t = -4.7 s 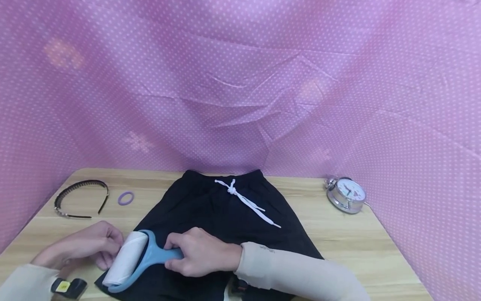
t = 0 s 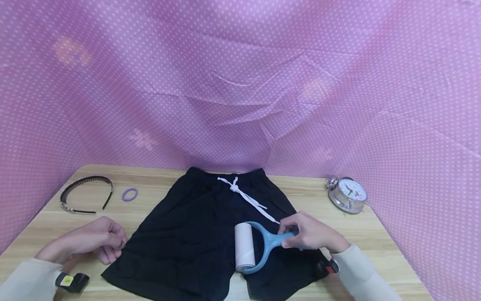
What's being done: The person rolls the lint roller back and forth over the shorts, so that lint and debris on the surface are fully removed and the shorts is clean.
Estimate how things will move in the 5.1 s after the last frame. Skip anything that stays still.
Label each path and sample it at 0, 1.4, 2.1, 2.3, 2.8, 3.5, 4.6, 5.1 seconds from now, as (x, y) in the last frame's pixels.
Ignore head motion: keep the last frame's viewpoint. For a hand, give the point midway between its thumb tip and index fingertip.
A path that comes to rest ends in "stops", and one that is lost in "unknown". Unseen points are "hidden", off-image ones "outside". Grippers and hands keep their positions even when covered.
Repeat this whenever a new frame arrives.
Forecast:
blue lint roller with white roll: (269, 242) (299, 241) (315, 244) (321, 244) (336, 248) (349, 252) (374, 259) (376, 242)
right hand: (278, 243) (307, 242) (324, 245) (330, 246) (344, 250) (360, 256) (387, 263) unknown

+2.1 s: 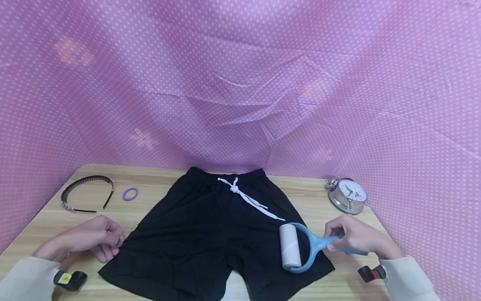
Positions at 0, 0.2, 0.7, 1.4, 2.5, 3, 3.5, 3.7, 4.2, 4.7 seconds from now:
blue lint roller with white roll: (315, 244) (321, 244) (336, 248) (349, 252) (374, 260) (376, 242) (377, 226) (366, 196) (329, 171) (318, 184)
right hand: (324, 245) (330, 246) (344, 251) (360, 256) (387, 263) unknown

